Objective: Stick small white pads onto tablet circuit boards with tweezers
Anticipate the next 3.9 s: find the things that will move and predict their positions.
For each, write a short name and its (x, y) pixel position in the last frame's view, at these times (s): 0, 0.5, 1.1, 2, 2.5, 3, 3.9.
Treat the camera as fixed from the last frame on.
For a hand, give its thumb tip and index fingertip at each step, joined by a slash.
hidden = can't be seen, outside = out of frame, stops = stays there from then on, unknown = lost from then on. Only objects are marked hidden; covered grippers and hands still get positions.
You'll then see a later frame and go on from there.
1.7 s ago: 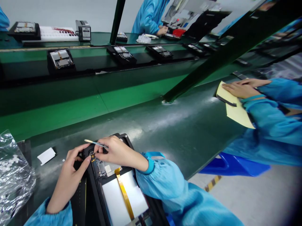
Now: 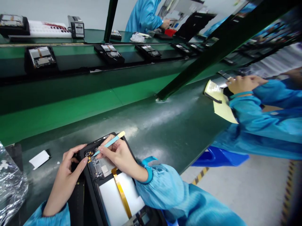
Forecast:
light blue tweezers with yellow end: (109, 143) (109, 144) (108, 143) (109, 146) (99, 137) (88, 145) (82, 156)
right hand: (97, 146)/(102, 148) (97, 147)/(103, 148) (97, 147)/(101, 148) (96, 149)/(99, 152) (96, 141)/(91, 144) (89, 153)/(88, 150) (89, 153)/(88, 151)

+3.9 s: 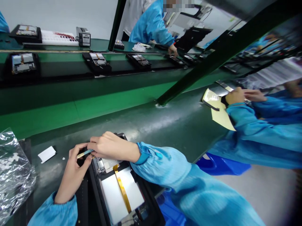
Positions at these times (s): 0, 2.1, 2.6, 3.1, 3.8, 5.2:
light blue tweezers with yellow end: (86, 153) (115, 220) (114, 207) (116, 140) (112, 145) (121, 135)
black sheet of small adhesive pads: (83, 202) hidden hidden hidden (62, 189) (62, 189)
right hand: (93, 150)/(92, 149) outside (90, 215)/(93, 222) (103, 146)/(110, 147) (99, 147)/(103, 149) (111, 135)/(117, 137)

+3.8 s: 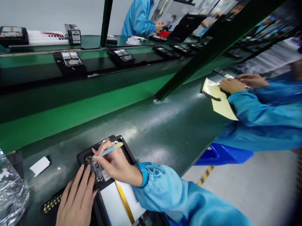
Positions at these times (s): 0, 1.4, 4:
light blue tweezers with yellow end: (108, 151) (117, 140) (133, 153)
left hand: (93, 189)/(93, 174) (92, 189)/(93, 183) unknown
right hand: (94, 156)/(99, 157) (106, 142)/(112, 143) (113, 158)/(122, 159)

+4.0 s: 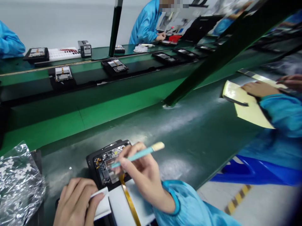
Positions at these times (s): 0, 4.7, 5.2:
light blue tweezers with yellow end: (138, 155) outside (126, 220)
right hand: (119, 159)/(127, 160) outside outside

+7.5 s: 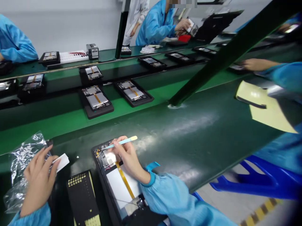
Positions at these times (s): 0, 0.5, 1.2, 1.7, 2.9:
light blue tweezers with yellow end: (120, 143) (107, 179) (112, 196) (112, 190) (110, 141)
black sheet of small adhesive pads: (83, 198) (86, 203) (91, 208) (93, 208) (70, 185)
left hand: (56, 163)/(57, 161) (84, 183)/(83, 175) (84, 192)/(86, 192) (87, 192)/(87, 191) (103, 174)/(101, 161)
right hand: (114, 143)/(117, 144) (98, 181)/(101, 182) (97, 195)/(97, 198) (99, 191)/(100, 193) (102, 146)/(107, 144)

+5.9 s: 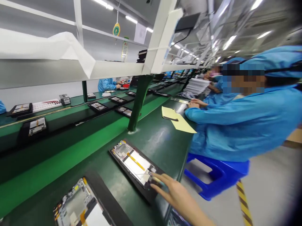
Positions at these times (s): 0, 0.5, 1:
light blue tweezers with yellow end: (157, 180) (135, 184) (113, 188)

